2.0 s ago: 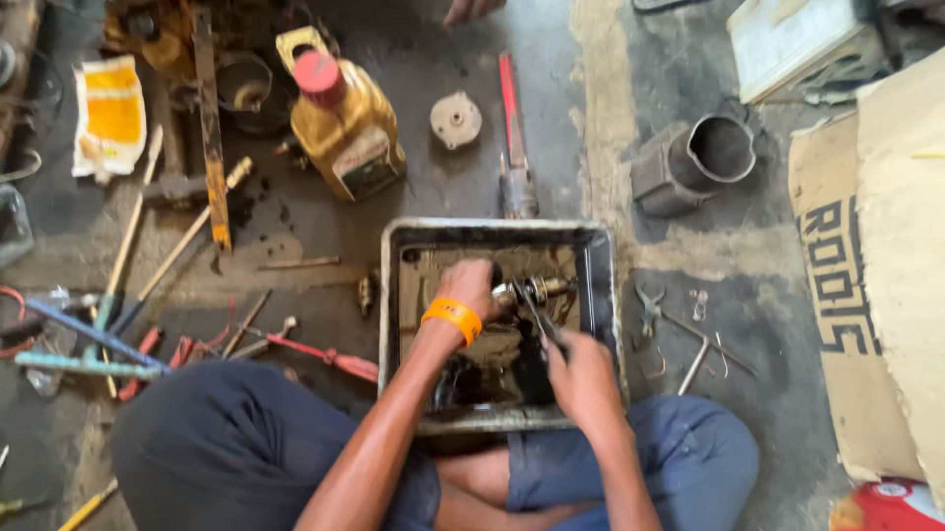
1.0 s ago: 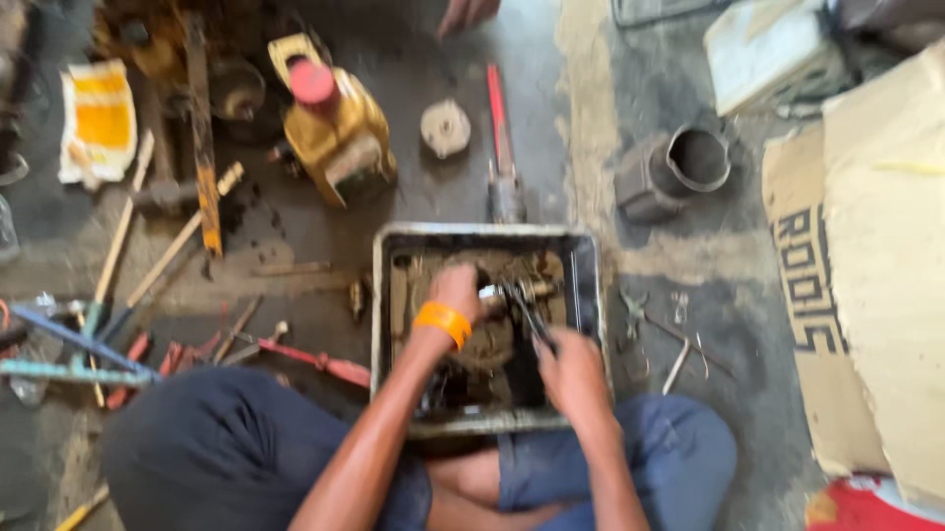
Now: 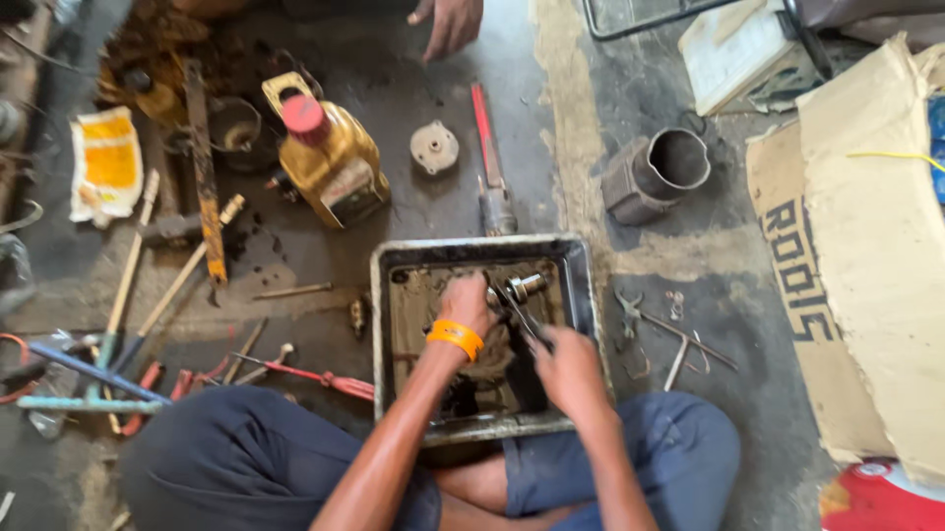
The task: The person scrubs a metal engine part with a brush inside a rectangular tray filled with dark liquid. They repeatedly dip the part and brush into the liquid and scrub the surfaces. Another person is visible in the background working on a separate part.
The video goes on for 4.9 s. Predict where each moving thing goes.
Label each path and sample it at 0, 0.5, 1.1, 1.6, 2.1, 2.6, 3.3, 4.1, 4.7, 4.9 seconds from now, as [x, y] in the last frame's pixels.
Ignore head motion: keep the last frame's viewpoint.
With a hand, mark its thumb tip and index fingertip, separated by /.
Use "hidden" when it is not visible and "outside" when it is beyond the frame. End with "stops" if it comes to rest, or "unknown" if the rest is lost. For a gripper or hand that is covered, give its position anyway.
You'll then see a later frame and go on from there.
left hand: [489, 301]/[481, 288] [478, 315]/[472, 278] [486, 313]/[473, 298] [479, 318]/[470, 307] [479, 318]/[474, 284] [473, 312]/[468, 265] [474, 312]/[470, 283] [469, 291]/[471, 266] [474, 306]/[462, 264] [467, 308]/[463, 275]
right hand: [535, 335]/[535, 330] [550, 363]/[560, 349] [534, 332]/[536, 326] [528, 334]/[527, 326] [531, 353]/[536, 346] [538, 348]/[544, 338] [527, 322]/[530, 317] [528, 320]/[530, 318] [526, 324]/[528, 324] [528, 327]/[527, 327]

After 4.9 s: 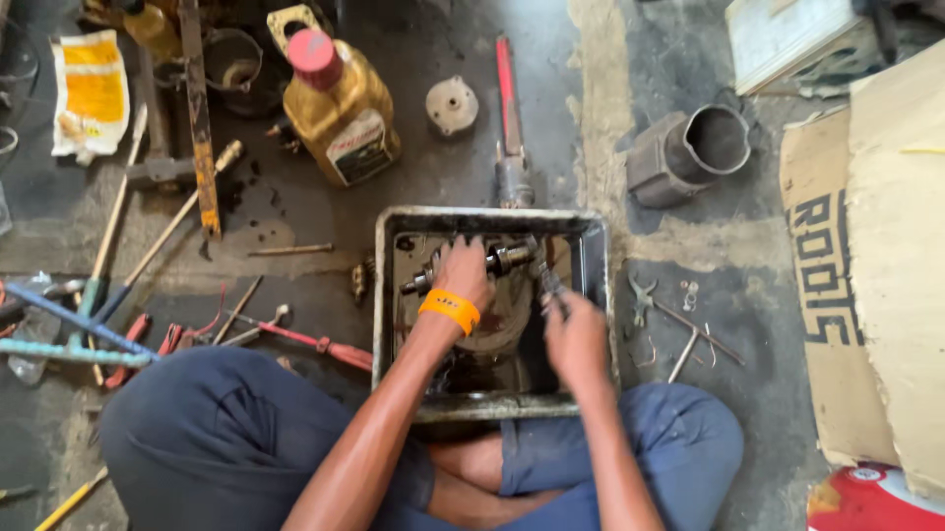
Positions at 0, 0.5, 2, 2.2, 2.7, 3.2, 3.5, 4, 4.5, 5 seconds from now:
left hand: [481, 284]/[479, 249] [479, 298]/[480, 275] [463, 270]/[464, 251] [462, 267]/[465, 255] [475, 263]/[474, 252] [466, 274]/[472, 242] [464, 280]/[462, 259] [472, 283]/[468, 266] [489, 277]/[485, 262] [488, 273]/[483, 258]

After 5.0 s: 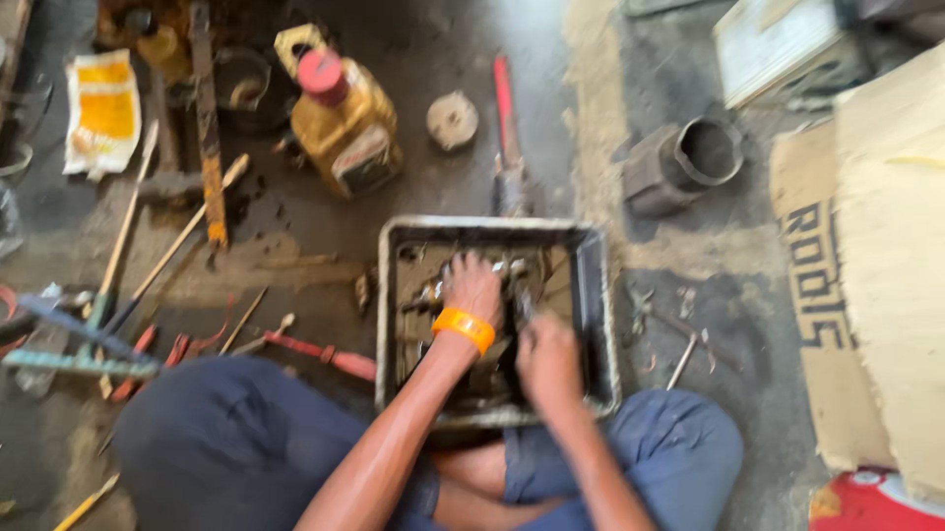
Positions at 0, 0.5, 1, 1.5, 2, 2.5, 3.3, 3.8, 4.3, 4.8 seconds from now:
left hand: [485, 282]/[481, 268] [488, 292]/[483, 271] [474, 283]/[474, 256] [462, 283]/[463, 255] [462, 282]/[466, 262] [478, 298]/[466, 258] [471, 298]/[463, 248] [473, 293]/[464, 267] stops

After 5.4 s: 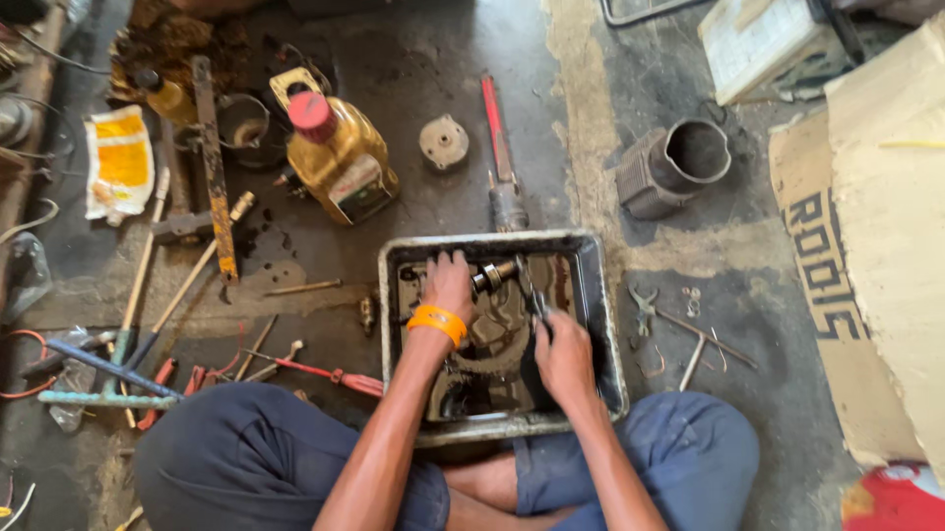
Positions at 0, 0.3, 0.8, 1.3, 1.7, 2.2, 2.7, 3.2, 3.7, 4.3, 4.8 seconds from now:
left hand: [461, 298]/[458, 265] [472, 306]/[459, 285] [469, 295]/[459, 283] [474, 295]/[468, 269] [480, 305]/[469, 282] [478, 301]/[466, 279] [467, 292]/[468, 278] [467, 290]/[468, 277] [466, 301]/[461, 269] [458, 291]/[463, 259] [461, 290]/[459, 268]
right hand: [538, 324]/[539, 323] [536, 329]/[537, 325] [533, 326]/[534, 325] [530, 322]/[533, 317] [532, 327]/[532, 322] [536, 325]/[535, 325] [528, 322]/[527, 321] [525, 328]/[523, 324] [534, 330]/[533, 326] [522, 325]/[521, 316] [521, 325]/[522, 317]

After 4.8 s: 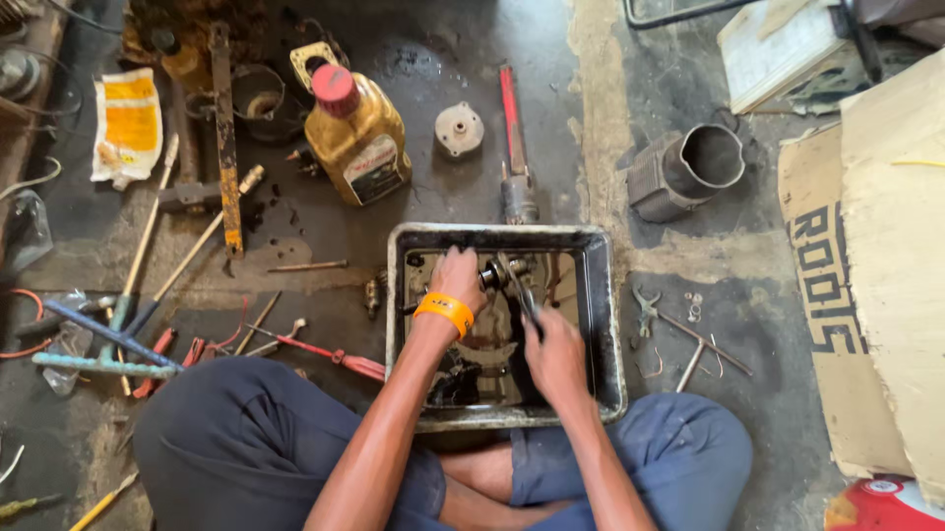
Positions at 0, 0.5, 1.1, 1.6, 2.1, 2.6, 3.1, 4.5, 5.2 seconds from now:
left hand: [470, 285]/[470, 263] [463, 292]/[456, 244] [472, 289]/[465, 247] [469, 294]/[463, 238] [468, 292]/[472, 246] [455, 299]/[467, 244] [463, 308]/[473, 251] [462, 273]/[461, 237] [465, 288]/[467, 265]
right hand: [530, 323]/[531, 315] [529, 323]/[531, 316] [532, 316]/[531, 309] [533, 322]/[535, 314] [527, 317]/[530, 310] [528, 317]/[532, 307] [531, 312]/[531, 303] [523, 323]/[525, 317] [512, 331]/[509, 322]

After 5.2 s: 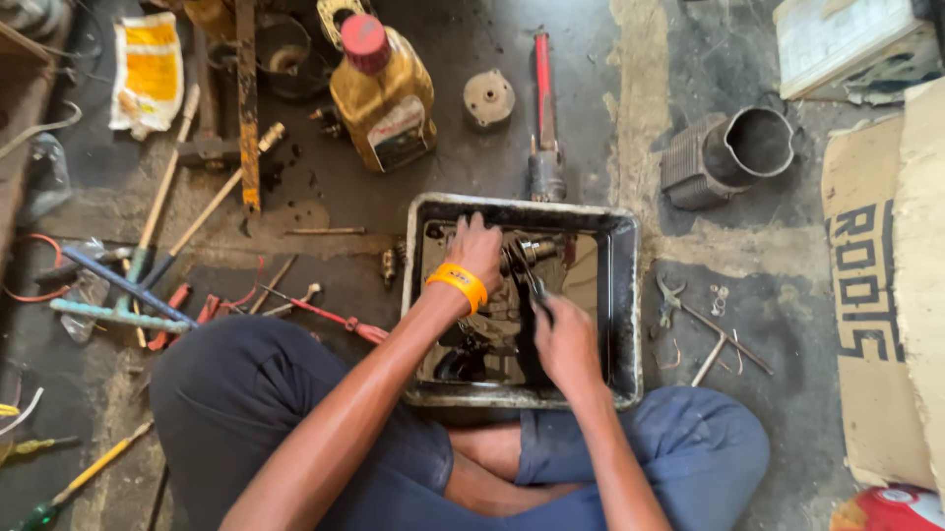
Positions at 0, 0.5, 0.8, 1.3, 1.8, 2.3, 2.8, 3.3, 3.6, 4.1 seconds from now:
left hand: [484, 263]/[489, 239] [487, 253]/[493, 215] [485, 269]/[481, 225] [490, 280]/[492, 218] [491, 274]/[487, 219] [488, 273]/[487, 223] [488, 281]/[491, 219] [489, 271]/[502, 223] [496, 264]/[502, 216] [492, 272]/[496, 209]

